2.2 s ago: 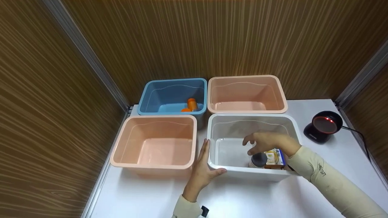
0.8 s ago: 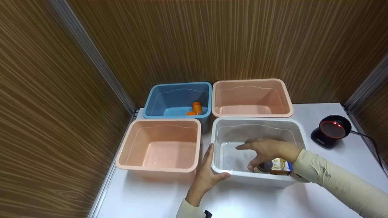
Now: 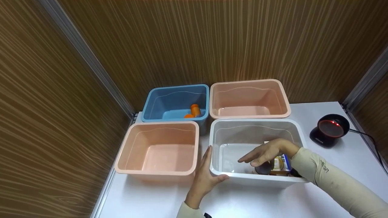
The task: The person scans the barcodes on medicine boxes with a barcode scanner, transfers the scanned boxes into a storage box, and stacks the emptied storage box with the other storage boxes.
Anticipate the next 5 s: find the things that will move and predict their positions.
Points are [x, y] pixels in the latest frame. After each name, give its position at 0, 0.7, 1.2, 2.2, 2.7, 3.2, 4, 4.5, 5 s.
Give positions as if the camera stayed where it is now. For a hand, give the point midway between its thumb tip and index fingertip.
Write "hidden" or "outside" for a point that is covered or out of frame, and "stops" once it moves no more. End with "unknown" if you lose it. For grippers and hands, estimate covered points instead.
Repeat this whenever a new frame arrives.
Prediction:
medicine bottle with gray cap: [263, 168] [261, 171] [254, 165] [241, 167] [241, 168] [237, 167] [251, 130] [315, 135] [335, 134]
right hand: [248, 162] [247, 162] [247, 150] [239, 157] [232, 156] [233, 160] [252, 122] [315, 129] [342, 123]

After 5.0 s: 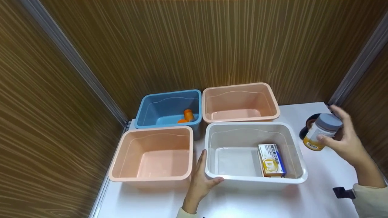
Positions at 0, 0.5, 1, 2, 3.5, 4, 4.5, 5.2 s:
right hand: [327, 122] [331, 114] [322, 119] [323, 122] [318, 124] [321, 128] stops

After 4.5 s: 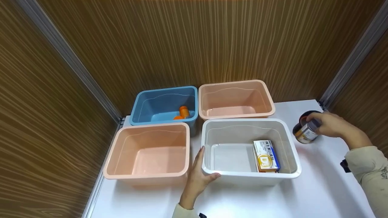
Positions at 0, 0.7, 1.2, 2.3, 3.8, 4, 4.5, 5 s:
medicine bottle with gray cap: [308, 131] [314, 135] [313, 135] [315, 136] [308, 129] stops
right hand: [315, 126] [313, 125] [313, 126] [314, 126] [308, 119] [310, 119] [311, 117] [313, 116]

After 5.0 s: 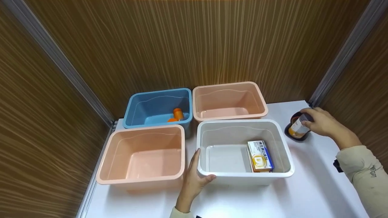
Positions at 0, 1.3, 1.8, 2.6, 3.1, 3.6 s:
medicine bottle with gray cap: [300, 126] [302, 127] [301, 128] [302, 125] [305, 117] [284, 107]
right hand: [304, 116] [308, 120] [308, 125] [307, 119] [307, 107] [284, 95]

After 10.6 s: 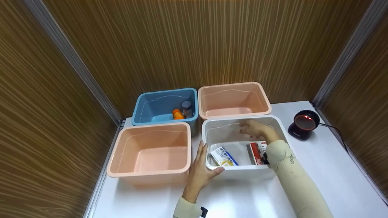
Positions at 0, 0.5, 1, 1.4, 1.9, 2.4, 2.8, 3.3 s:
white, blue and yellow vitamin D box: [224, 158] [224, 158] [225, 158] [224, 158] [217, 157] [222, 156] [227, 154] [233, 135]
right hand: [242, 128] [228, 134] [224, 146] [221, 148] [219, 149] [217, 151] [221, 145] [228, 121]

